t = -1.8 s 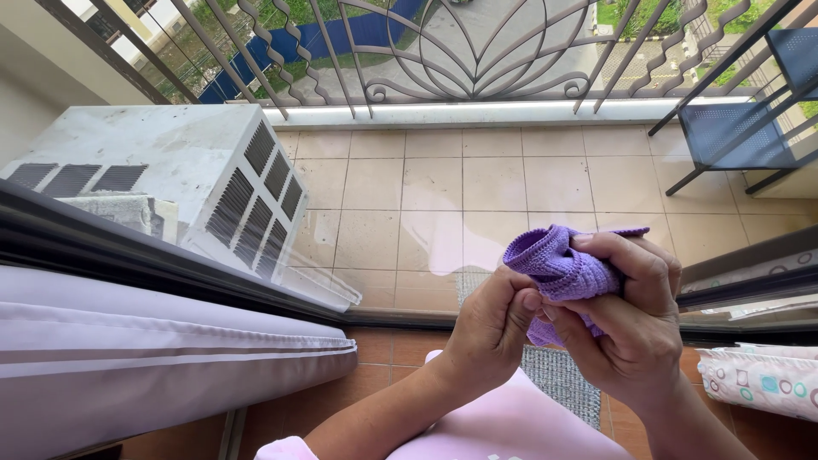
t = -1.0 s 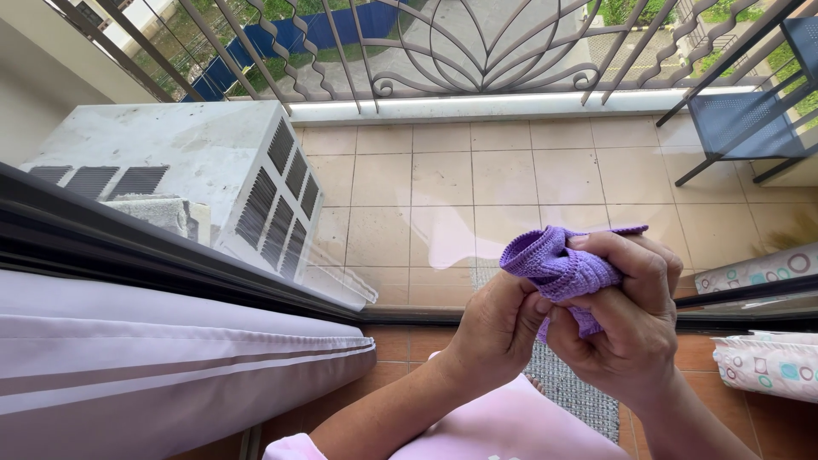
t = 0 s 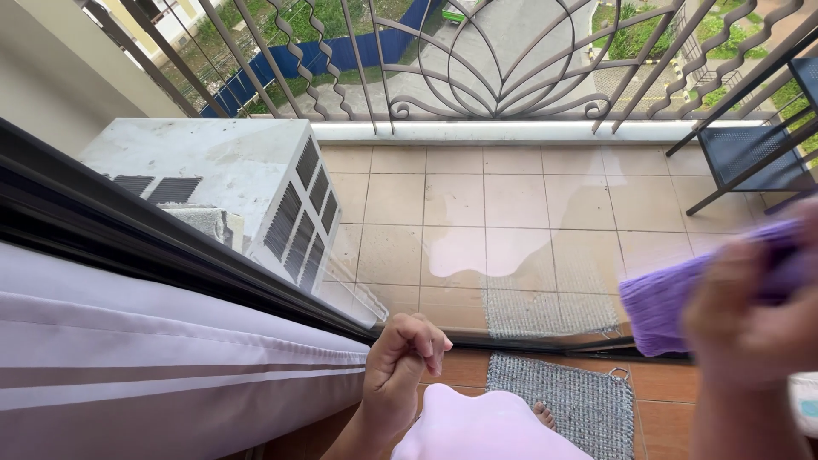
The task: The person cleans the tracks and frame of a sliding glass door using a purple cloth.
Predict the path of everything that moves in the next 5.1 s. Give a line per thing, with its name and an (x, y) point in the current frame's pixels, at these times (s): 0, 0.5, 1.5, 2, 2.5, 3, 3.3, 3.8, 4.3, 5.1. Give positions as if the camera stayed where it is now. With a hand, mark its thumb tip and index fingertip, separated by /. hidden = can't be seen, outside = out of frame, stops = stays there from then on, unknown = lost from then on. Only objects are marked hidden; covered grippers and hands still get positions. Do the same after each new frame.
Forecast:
purple cleaning cloth: (642, 274) (696, 271) (430, 215) (682, 246) (609, 223) (332, 220) (167, 160) (346, 290) (402, 307) (390, 261)
lilac striped curtain: (153, 368) (153, 368) (153, 368) (153, 368) (46, 301) outside outside (39, 290) (52, 291) (18, 308)
left hand: (422, 347)/(426, 355) (391, 349)/(392, 366) (354, 345)/(349, 332) (376, 330)/(351, 302) (219, 335)/(109, 336) (203, 325)/(128, 277) (228, 331)/(177, 264) (211, 345)/(178, 272) (217, 334)/(175, 270) (259, 357)/(256, 309)

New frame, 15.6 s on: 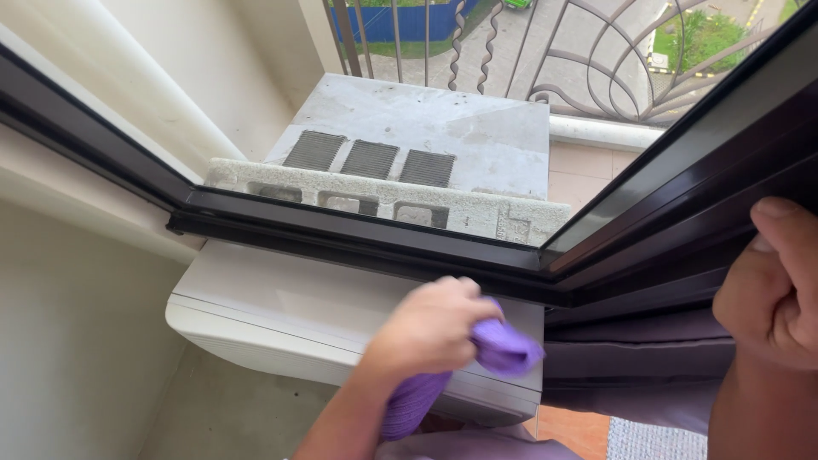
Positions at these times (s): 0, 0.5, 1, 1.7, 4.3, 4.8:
purple cleaning cloth: (473, 358) (504, 281) (491, 192) (615, 123) (173, 173) (279, 223)
left hand: (467, 338)/(492, 332) (508, 268)/(529, 246) (508, 224)/(461, 156) (614, 146)/(687, 85) (185, 154)/(158, 148) (342, 194)/(331, 204)

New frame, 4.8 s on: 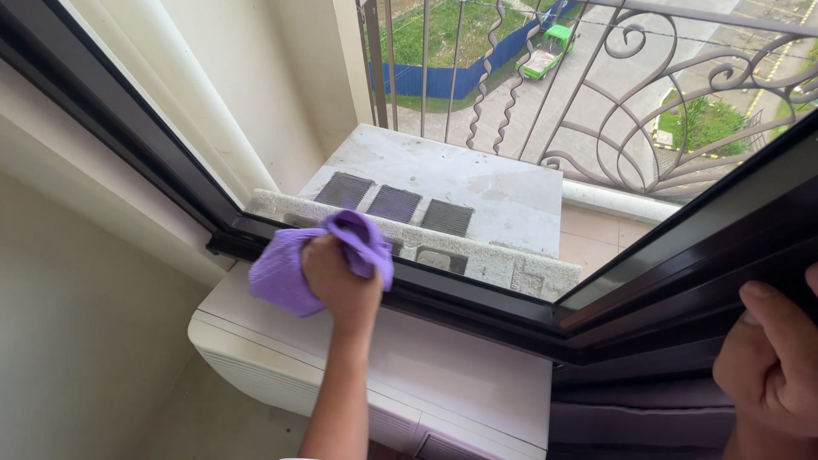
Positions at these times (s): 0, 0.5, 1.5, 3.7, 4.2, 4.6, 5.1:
purple cleaning cloth: (313, 262) (459, 327) (469, 377) (452, 401) (389, 387) outside (499, 395)
left hand: (373, 242)/(362, 249) (503, 381)/(520, 356) (538, 361)/(549, 351) (520, 409)/(494, 378) (437, 352)/(430, 338) outside (475, 370)/(490, 377)
right hand: (787, 301)/(755, 292) (764, 303)/(729, 296) (760, 306)/(716, 301) unknown

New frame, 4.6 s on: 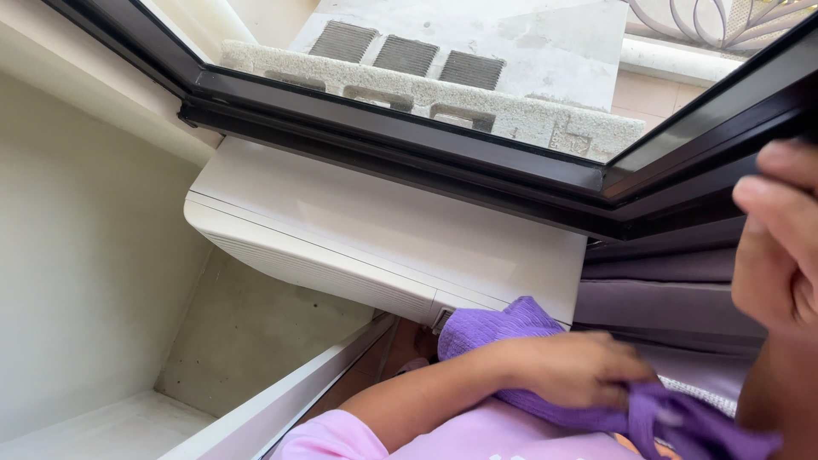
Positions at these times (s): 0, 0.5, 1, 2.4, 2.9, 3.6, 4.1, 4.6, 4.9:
purple cleaning cloth: (562, 377) (528, 272) (539, 264) (309, 230) (526, 282) (524, 312) (523, 308) (613, 349) (584, 310)
left hand: (628, 392)/(651, 387) (503, 246)/(518, 253) (425, 241)/(449, 208) (467, 374)/(467, 373) (480, 328)/(488, 319) (427, 297)/(433, 271) (459, 296)/(469, 264) (465, 271)/(483, 244) (462, 256)/(474, 237)

